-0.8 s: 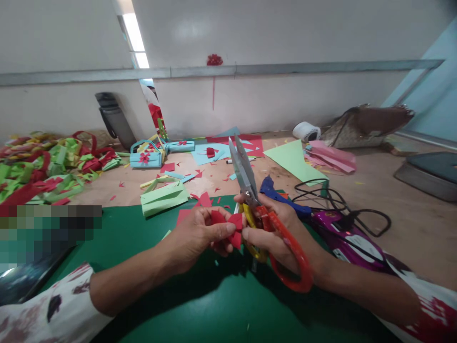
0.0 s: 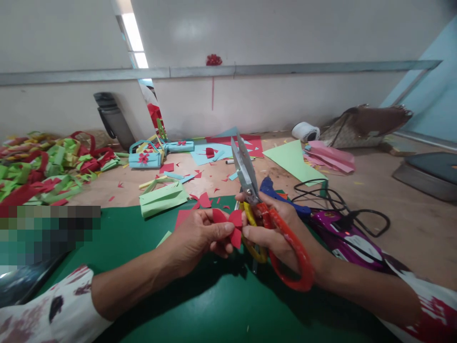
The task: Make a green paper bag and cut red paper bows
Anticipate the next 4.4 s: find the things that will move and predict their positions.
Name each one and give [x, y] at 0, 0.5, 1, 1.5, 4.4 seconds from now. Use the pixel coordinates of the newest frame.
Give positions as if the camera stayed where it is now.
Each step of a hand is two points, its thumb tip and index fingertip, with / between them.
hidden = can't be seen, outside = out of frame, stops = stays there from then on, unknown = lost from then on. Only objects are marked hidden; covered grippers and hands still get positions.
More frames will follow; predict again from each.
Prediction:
scissors with red and yellow handles: [258, 209] [258, 208] [262, 202] [258, 201] [249, 214]
red paper flower-shaped bow cutout: [230, 227] [231, 228] [228, 217] [226, 217] [191, 178]
left hand: [240, 225]/[233, 231] [240, 227]/[233, 233] [232, 217]/[227, 225] [231, 215]/[231, 220] [191, 180]/[186, 178]
right hand: [246, 230]/[238, 201] [245, 230]/[239, 201] [245, 221]/[242, 198] [239, 220]/[235, 204] [256, 234]/[236, 222]

